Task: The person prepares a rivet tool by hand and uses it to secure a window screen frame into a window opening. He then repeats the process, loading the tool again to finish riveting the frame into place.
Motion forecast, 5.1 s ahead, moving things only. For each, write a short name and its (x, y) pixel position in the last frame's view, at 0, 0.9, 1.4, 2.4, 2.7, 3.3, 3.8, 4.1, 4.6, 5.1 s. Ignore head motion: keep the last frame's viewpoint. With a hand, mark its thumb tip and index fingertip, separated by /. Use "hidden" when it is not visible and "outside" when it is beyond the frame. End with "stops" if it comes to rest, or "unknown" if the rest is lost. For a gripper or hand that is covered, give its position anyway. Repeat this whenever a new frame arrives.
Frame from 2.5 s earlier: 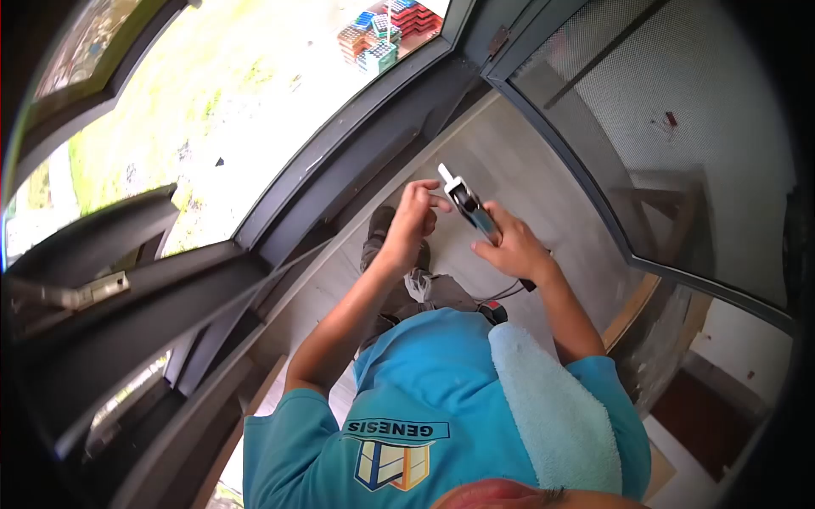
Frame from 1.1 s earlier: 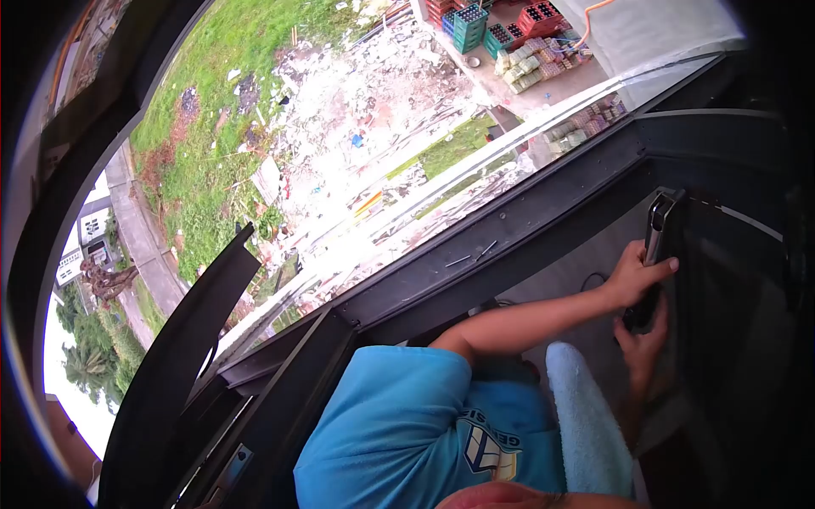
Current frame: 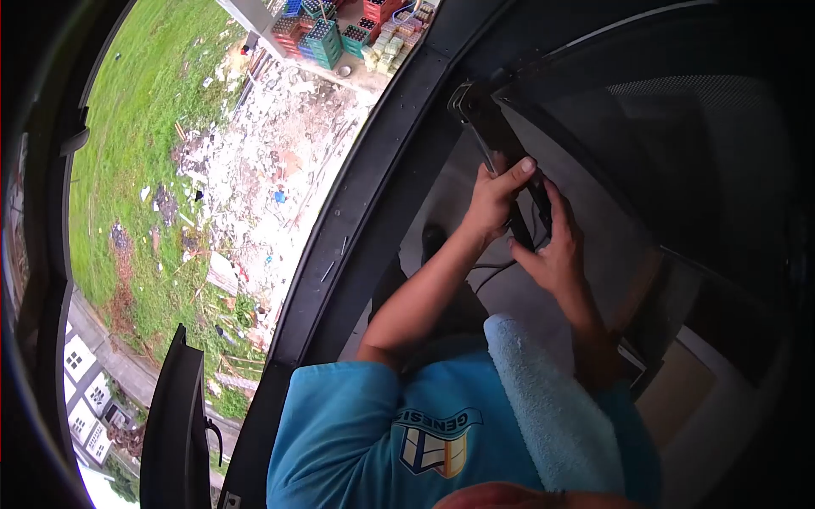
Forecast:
hand rivet tool: (503, 159) (575, 327) (538, 394) (548, 465) (549, 478) (543, 489) (549, 489) hidden hidden hidden
aluminum window screen frame: (656, 165) (656, 165) (656, 165) (656, 165) (656, 165) (656, 165) (656, 165) (656, 165) (656, 165) (717, 137)
left hand: (529, 159)/(528, 162) (577, 339)/(563, 321) (522, 381)/(526, 377) (571, 462)/(573, 459) (575, 472)/(575, 470) (561, 477)/(558, 479) outside outside outside (436, 492)/(428, 486)
right hand: (519, 237)/(549, 179) (561, 358)/(556, 345) (525, 398)/(527, 386) (532, 463)/(534, 457) (536, 477)/(537, 471) (533, 496)/(537, 488) (543, 490)/(541, 488) (538, 460)/(554, 455) (692, 400)/(706, 390) (717, 363)/(721, 334)

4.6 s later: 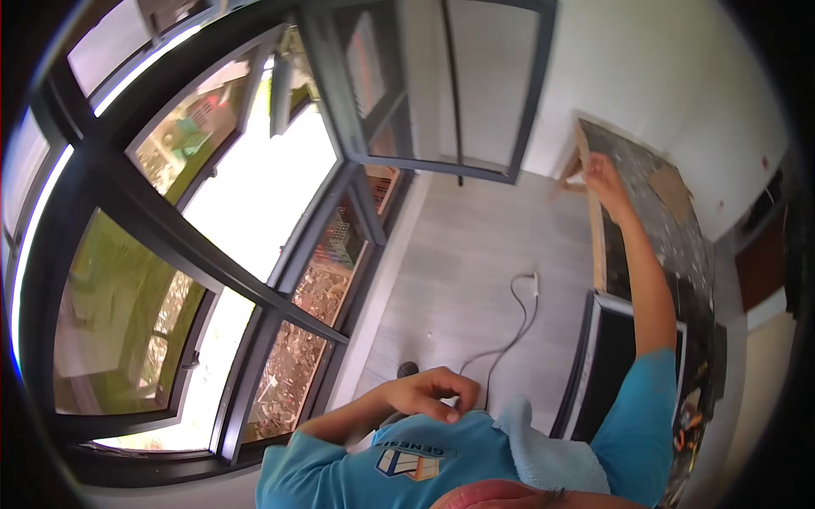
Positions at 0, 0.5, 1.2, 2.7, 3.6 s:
aluminum window screen frame: (446, 87) (439, 94) (255, 152) (252, 152) (210, 191)
left hand: (455, 422)/(453, 419) (329, 322)/(326, 322) (226, 259)/(216, 254) (210, 250)/(185, 252) (120, 152)/(84, 134)
right hand: (586, 176)/(588, 158) (552, 138)/(537, 132) (491, 350)/(486, 348) (380, 362)/(379, 357) (301, 286)/(304, 288)

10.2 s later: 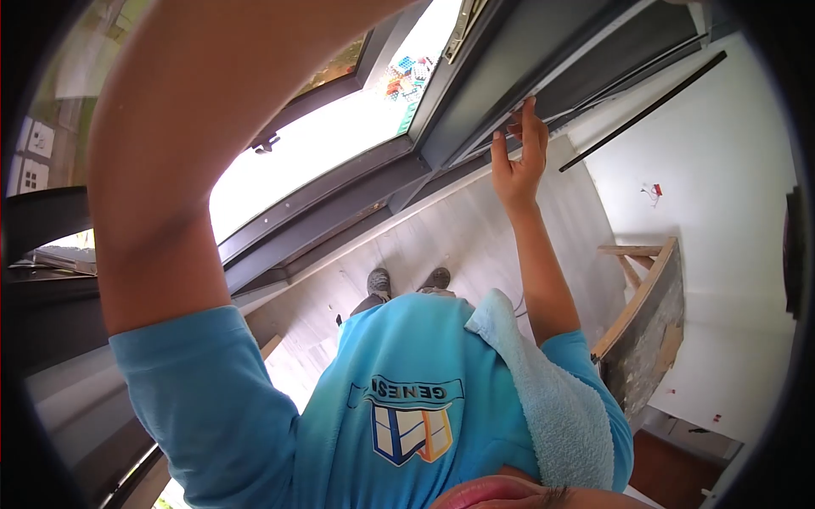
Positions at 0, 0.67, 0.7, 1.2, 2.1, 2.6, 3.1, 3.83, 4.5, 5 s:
aluminum window screen frame: (560, 64) (591, 51) (594, 48) (613, 50) (670, 156) (593, 153) stops
aluminum window screen frame: hidden (658, 432) (658, 432) (658, 432) (658, 432) (593, 496) outside outside (678, 406) (590, 389)
right hand: (503, 132)/(526, 100) (510, 139)/(535, 106) (510, 140)/(534, 106) (513, 142)/(538, 111) (474, 312)/(475, 299) (512, 455)/(512, 472) (516, 469)/(506, 462) (512, 491)/(505, 488) (580, 375)/(574, 369) (613, 325)/(606, 302)

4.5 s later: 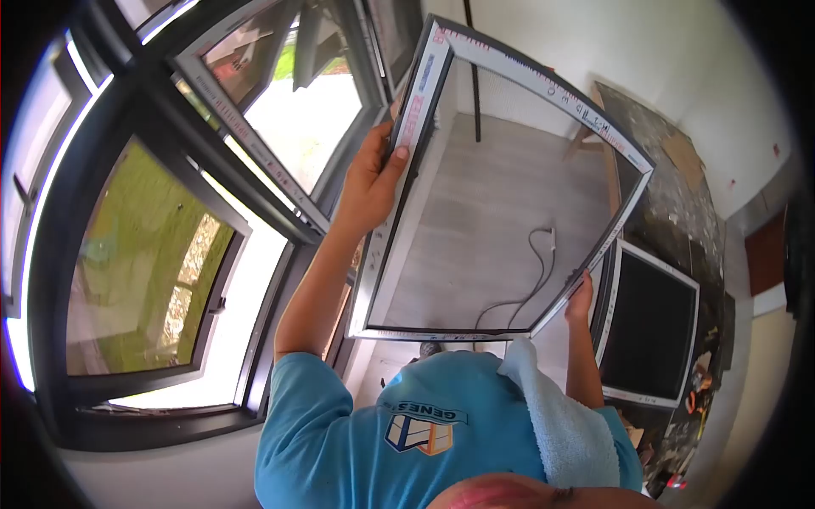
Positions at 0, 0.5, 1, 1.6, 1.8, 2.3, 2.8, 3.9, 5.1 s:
aluminum window screen frame: (497, 204) (286, 293) (345, 477) outside outside outside outside outside (132, 332)
left hand: (406, 146)/(402, 129) (204, 351)/(199, 339) (390, 420)/(374, 455) outside outside outside outside outside (120, 434)/(115, 453)
right hand: (584, 272)/(574, 272) (506, 210)/(484, 202) (385, 373)/(374, 365) (440, 497)/(421, 506) outside outside outside (347, 429)/(335, 435) (235, 203)/(227, 166)

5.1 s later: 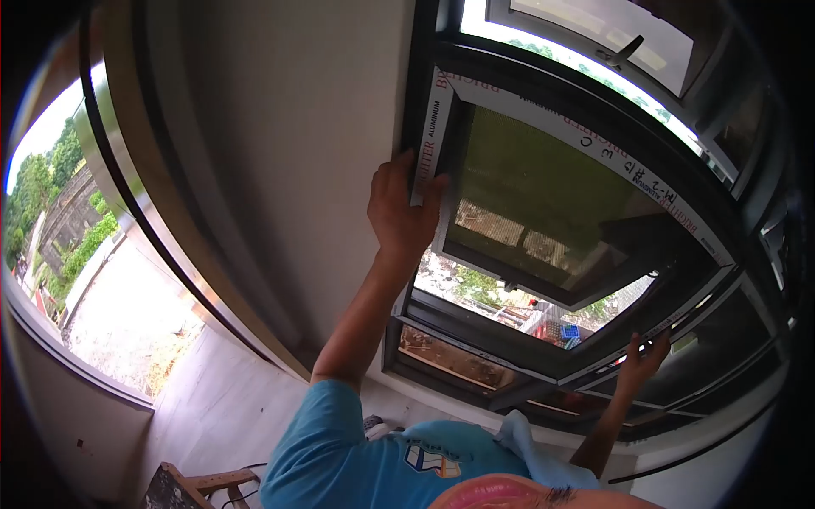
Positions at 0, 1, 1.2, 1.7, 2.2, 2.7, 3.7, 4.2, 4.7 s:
aluminum window screen frame: (554, 229) (544, 225) (540, 227) (620, 258) (618, 258) (612, 259) (613, 304) (759, 148) hidden
left hand: (441, 177)/(412, 154) (423, 196)/(401, 153) (429, 195)/(405, 152) (438, 188)/(419, 149) (433, 186)/(416, 151) (429, 186)/(412, 152) (426, 216)/(411, 172) (369, 135)/(341, 80) unknown
right hand: (639, 335)/(667, 325) (641, 336)/(667, 321) (640, 336)/(666, 321) (647, 346)/(681, 333) (658, 356)/(687, 335) (657, 361)/(686, 334) (654, 383)/(670, 372) unknown

